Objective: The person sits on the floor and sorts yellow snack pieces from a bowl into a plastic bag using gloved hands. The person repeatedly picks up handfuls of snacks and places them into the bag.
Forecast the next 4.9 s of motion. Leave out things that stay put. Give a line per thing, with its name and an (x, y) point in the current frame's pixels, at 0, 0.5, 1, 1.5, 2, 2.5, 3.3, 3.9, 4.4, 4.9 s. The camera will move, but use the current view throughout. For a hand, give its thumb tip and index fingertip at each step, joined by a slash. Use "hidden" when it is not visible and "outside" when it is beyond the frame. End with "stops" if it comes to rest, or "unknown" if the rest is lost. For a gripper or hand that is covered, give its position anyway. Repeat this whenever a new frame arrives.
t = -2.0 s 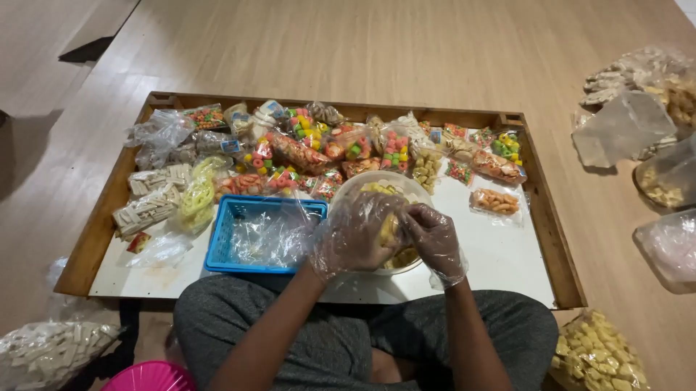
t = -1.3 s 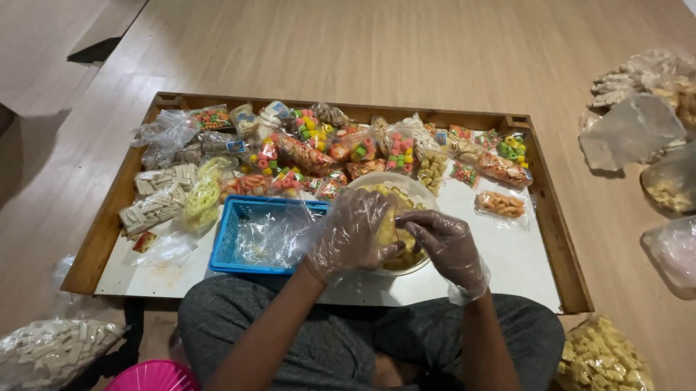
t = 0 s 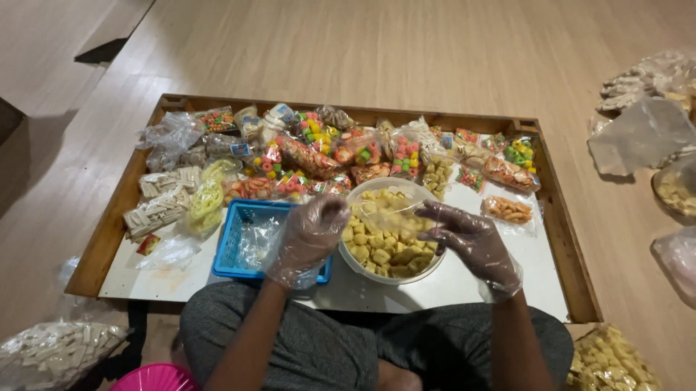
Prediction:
small clear plastic bag of yellow snacks: (394, 219) (392, 216) (382, 221) (390, 249) (378, 233) (365, 240) (388, 247) (373, 256) (349, 275) (348, 272)
left hand: (352, 214)/(350, 200) (370, 211)/(373, 215) (345, 207)/(344, 227) (411, 274)/(408, 225) (405, 244)/(395, 219) (375, 253)/(361, 223) (398, 254)/(393, 229) (402, 261)/(392, 226) (368, 260)/(359, 212) (357, 238)/(354, 212)
right hand: (428, 233)/(426, 202) (427, 244)/(427, 209) (421, 256)/(420, 231) (409, 253)/(395, 240) (418, 231)/(403, 220) (373, 261)/(383, 252) (394, 240)/(403, 239) (387, 257)/(382, 245) (400, 241)/(403, 225) (381, 240)/(384, 225)

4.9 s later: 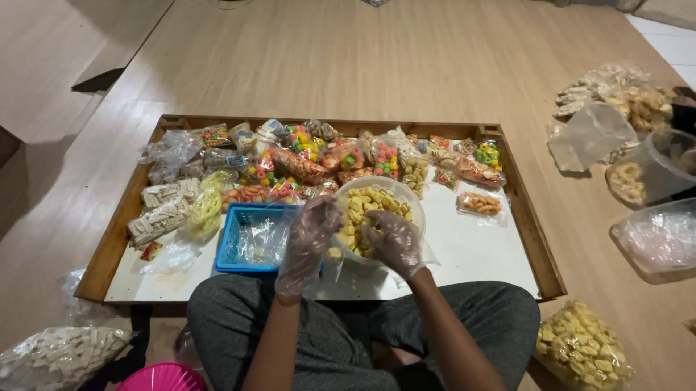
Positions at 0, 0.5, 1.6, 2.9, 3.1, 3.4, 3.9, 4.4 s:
small clear plastic bag of yellow snacks: (334, 243) (362, 216) (340, 223) (366, 206) (347, 213) (337, 210) (344, 210) (377, 192)
left hand: (340, 214)/(336, 193) (382, 225)/(368, 189) (336, 191)/(336, 172) (383, 220)/(379, 191) (348, 199)/(346, 180) (330, 180)/(337, 169) (342, 187)/(343, 168) (392, 207)/(380, 177)
right hand: (365, 228)/(366, 215) (380, 203)/(388, 189) (373, 224)/(375, 214) (388, 191)/(385, 186) (408, 184)/(402, 177) (368, 211)/(366, 201) (351, 222)/(358, 212) (401, 179)/(408, 168)

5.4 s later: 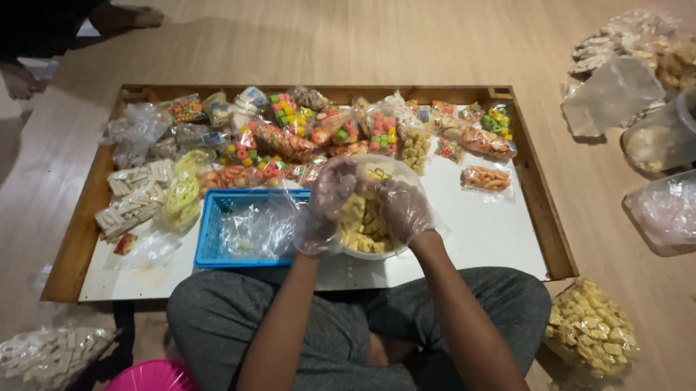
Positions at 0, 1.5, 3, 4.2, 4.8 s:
small clear plastic bag of yellow snacks: (348, 202) (359, 198) (370, 198) (357, 203) (361, 195)
left hand: (357, 178)/(356, 162) (377, 187)/(366, 170) (393, 210)/(380, 174) (370, 186)/(362, 167) (372, 185)/(365, 174)
right hand: (375, 200)/(373, 196) (377, 204)/(383, 198) (372, 182)/(376, 168) (366, 234)/(368, 214) (387, 181)/(393, 155)

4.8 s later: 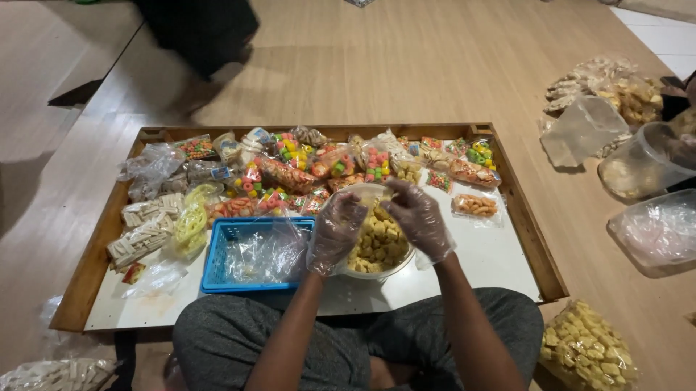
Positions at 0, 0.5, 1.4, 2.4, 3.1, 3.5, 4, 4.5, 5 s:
left hand: (366, 208)/(359, 199) (384, 226)/(370, 201) (371, 216)/(363, 200) (373, 215)/(361, 198) (383, 219)/(367, 200) (359, 204)/(355, 193) (354, 202)/(351, 190) (359, 205)/(355, 192) (380, 218)/(367, 201)
right hand: (380, 205)/(384, 182) (369, 210)/(371, 188) (394, 231)/(387, 218) (378, 223)/(371, 214) (371, 196)/(372, 185) (380, 198)/(380, 190) (374, 227)/(377, 227) (375, 220)/(375, 221) (372, 194)/(375, 183)

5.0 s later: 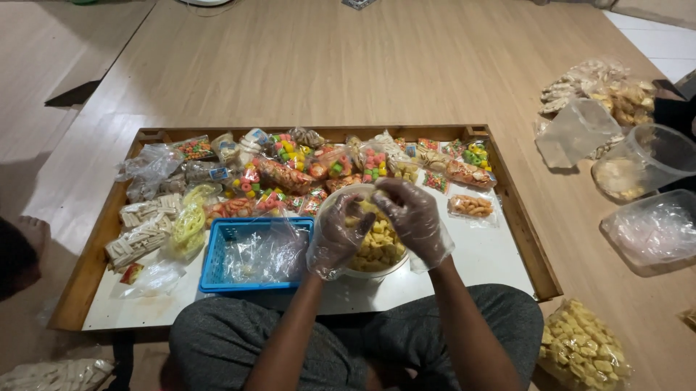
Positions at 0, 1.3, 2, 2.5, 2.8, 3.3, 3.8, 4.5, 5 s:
left hand: (377, 217)/(364, 200) (365, 213)/(354, 198) (376, 218)/(357, 200) (377, 222)/(358, 198) (379, 228)/(355, 187) (387, 229)/(369, 204) (388, 231)/(361, 208) (376, 211)/(366, 208) (378, 229)/(364, 212)
right hand: (369, 194)/(372, 183) (368, 247)/(372, 238) (375, 221)/(373, 207) (365, 194)/(360, 185) (369, 216)/(362, 211) (379, 211)/(373, 204) (374, 206)/(369, 200) stops

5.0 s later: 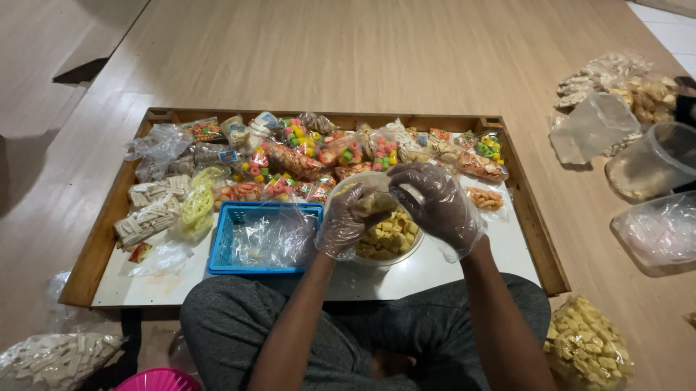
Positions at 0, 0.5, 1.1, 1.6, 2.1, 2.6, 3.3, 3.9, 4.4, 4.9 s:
left hand: (390, 218)/(377, 201) (390, 210)/(376, 194) (391, 209)/(377, 195) (378, 201)/(374, 192) (388, 203)/(377, 194) (386, 212)/(378, 189) (388, 209)/(355, 191) (399, 210)/(376, 188) (389, 213)/(377, 178) (390, 212)/(373, 178)
right hand: (391, 189)/(387, 184) (400, 178)/(400, 177) (401, 178)/(398, 172) (394, 187)/(390, 179) (392, 182)/(390, 174) (390, 190)/(392, 184) (381, 222)/(366, 181) (383, 193)/(374, 181) (383, 216)/(382, 209) (371, 246)/(381, 226)

